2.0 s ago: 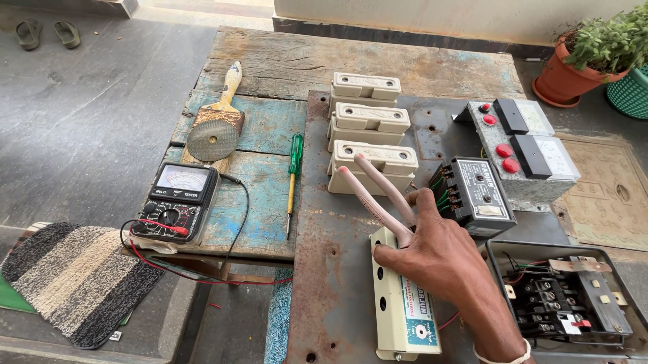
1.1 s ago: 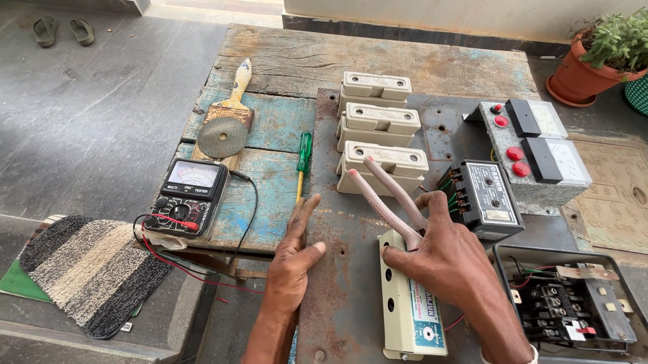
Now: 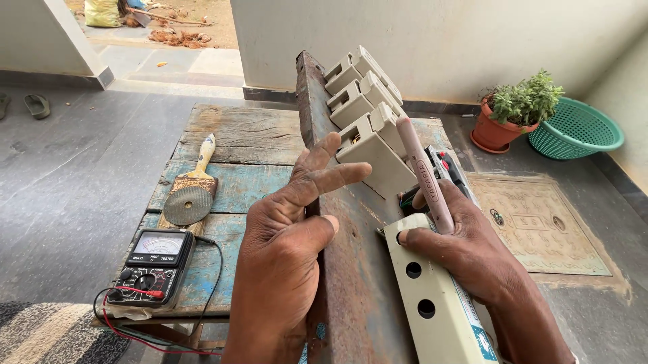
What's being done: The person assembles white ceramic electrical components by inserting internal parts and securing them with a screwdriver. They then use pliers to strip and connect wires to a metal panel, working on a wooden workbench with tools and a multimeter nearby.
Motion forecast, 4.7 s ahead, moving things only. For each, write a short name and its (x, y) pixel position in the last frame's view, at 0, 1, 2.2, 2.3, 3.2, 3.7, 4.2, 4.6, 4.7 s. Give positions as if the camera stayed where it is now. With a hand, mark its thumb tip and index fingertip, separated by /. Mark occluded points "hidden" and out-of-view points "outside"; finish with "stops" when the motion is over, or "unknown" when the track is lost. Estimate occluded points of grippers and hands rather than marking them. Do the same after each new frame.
pliers with pink handles: (439, 210) (500, 148) outside outside (607, 188) outside outside outside outside
rusty metal panel with fuses, switches and wiring: (390, 238) (437, 193) (526, 210) (532, 210) (537, 231) (556, 218) (546, 194) (568, 197) (577, 198)
left hand: (329, 229)/(363, 169) (528, 158)/(537, 117) outside/(559, 9) outside (605, 182)/(587, 125) outside outside outside outside
right hand: (405, 233)/(415, 201) (486, 211)/(472, 184) (599, 136)/(621, 103) (628, 137)/(644, 64) (619, 242)/(644, 162) outside outside outside outside

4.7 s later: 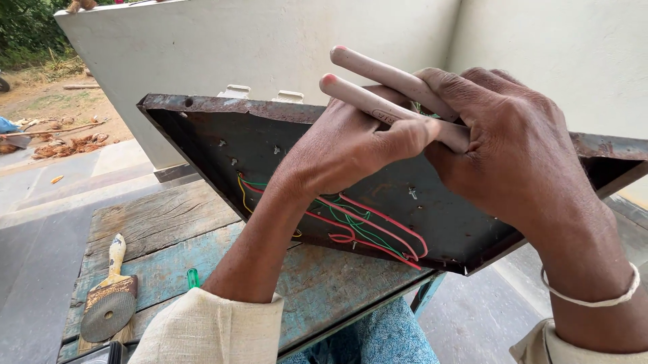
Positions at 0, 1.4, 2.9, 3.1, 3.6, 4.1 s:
pliers with pink handles: (441, 119) (429, 150) (437, 222) (432, 255) (432, 264) (394, 291)
rusty metal panel with fuses, switches and wiring: (375, 187) (374, 175) (367, 173) stops
left hand: (426, 137)/(424, 104) (439, 109)/(421, 82) (421, 151)/(492, 133) (407, 153)/(469, 143) (402, 149)/(460, 137) (399, 151)/(461, 134)
right hand: (439, 142)/(428, 81) (404, 162)/(438, 110) (466, 183)/(443, 181) (450, 200)/(424, 219) (438, 216)/(421, 232) (385, 281)/(381, 279)

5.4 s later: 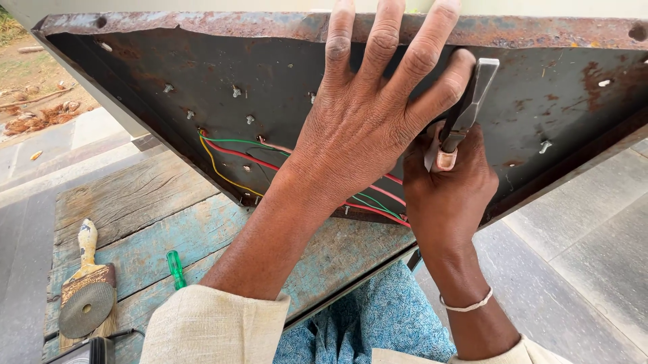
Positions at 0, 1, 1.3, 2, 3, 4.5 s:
pliers with pink handles: (449, 147) (446, 125) (445, 122) (417, 102) (353, 113) (347, 189)
rusty metal panel with fuses, switches and wiring: (349, 123) (355, 116) (354, 116) (319, 124) hidden (278, 123)
left hand: (418, 107)/(454, 63) (404, 67)/(442, 28) (445, 3)/outside outside unknown
right hand: (416, 138)/(440, 130) (417, 117)/(427, 120) (415, 116)/(426, 119) (393, 109)/(397, 104) (332, 112)/(348, 110) (334, 189)/(328, 177)

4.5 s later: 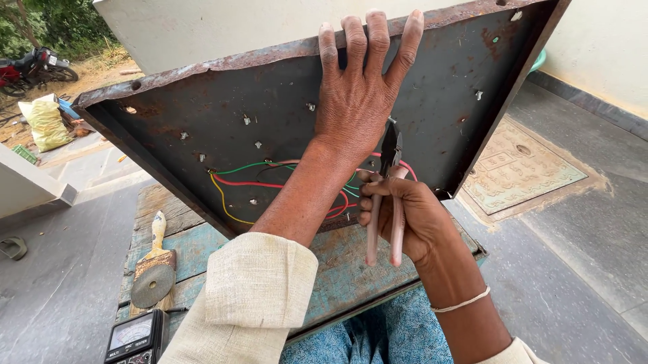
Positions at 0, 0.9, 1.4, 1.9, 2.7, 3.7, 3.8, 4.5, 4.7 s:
pliers with pink handles: (388, 184) (426, 190) (436, 171) (438, 171) (441, 172) (443, 177) (442, 178) (431, 172) (427, 169)
left hand: (379, 78)/(416, 20) (386, 79)/(417, 22) (392, 77)/(427, 24) (395, 82)/(429, 27) (397, 85)/(434, 31) (391, 88)/(431, 31) (389, 88)/(431, 32) (377, 91)/(425, 40) (377, 97)/(426, 42)
right hand: (377, 183)/(372, 174) (413, 213)/(429, 167) (434, 196)/(457, 149) (443, 193)/(456, 156) (442, 194)/(455, 169) (430, 183)/(437, 193) (434, 175)/(432, 194) (421, 195)/(437, 190) (428, 189)/(447, 170)

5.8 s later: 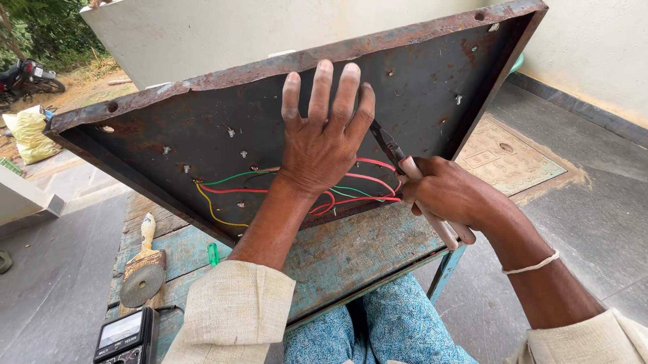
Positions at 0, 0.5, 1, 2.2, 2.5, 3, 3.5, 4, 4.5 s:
left hand: (347, 105)/(362, 88) (322, 140)/(311, 126) (313, 140)/(298, 142) (308, 139)/(303, 146) stops
right hand: (404, 200)/(405, 195) (400, 200)/(405, 194) (398, 199)/(403, 187) (416, 190)/(429, 186) (410, 186)/(395, 187) (418, 194)/(424, 177) (417, 187)/(404, 190) (413, 200)/(422, 180) (408, 192)/(402, 187)

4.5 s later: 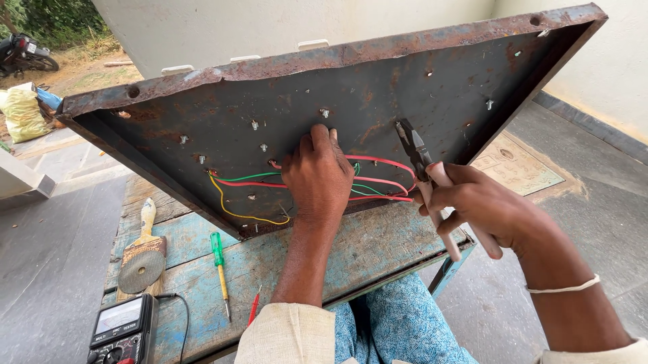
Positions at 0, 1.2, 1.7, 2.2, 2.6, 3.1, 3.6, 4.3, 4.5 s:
right hand: (428, 193)/(420, 189) (427, 203)/(435, 187) (433, 201)/(432, 192) (435, 204)/(441, 174) (432, 195)/(413, 190) (436, 201)/(446, 171) (433, 197)/(420, 193) (439, 197)/(450, 151) (437, 196)/(444, 162)

